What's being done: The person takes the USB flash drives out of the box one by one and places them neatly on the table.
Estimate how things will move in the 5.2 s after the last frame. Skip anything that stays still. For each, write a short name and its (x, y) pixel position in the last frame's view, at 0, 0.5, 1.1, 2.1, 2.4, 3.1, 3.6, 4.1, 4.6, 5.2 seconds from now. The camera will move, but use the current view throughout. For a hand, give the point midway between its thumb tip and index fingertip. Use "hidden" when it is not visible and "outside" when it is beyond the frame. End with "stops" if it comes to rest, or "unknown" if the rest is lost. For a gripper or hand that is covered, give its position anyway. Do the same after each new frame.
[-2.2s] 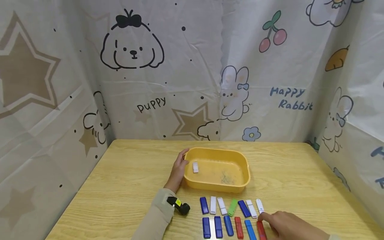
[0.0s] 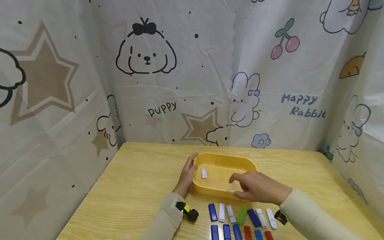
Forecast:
white USB flash drive: (204, 173) (204, 173) (204, 173) (203, 172) (203, 172) (230, 182) (274, 222) (284, 238) outside outside
right hand: (226, 188) (205, 165) (200, 168) (200, 172) (200, 173) (224, 182) (265, 222) (274, 237) (272, 238) (271, 237)

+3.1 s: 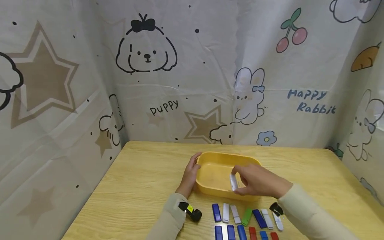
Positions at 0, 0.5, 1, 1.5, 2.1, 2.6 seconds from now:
white USB flash drive: (234, 182) (280, 224) outside outside stops
right hand: (228, 182) (271, 224) (280, 239) stops

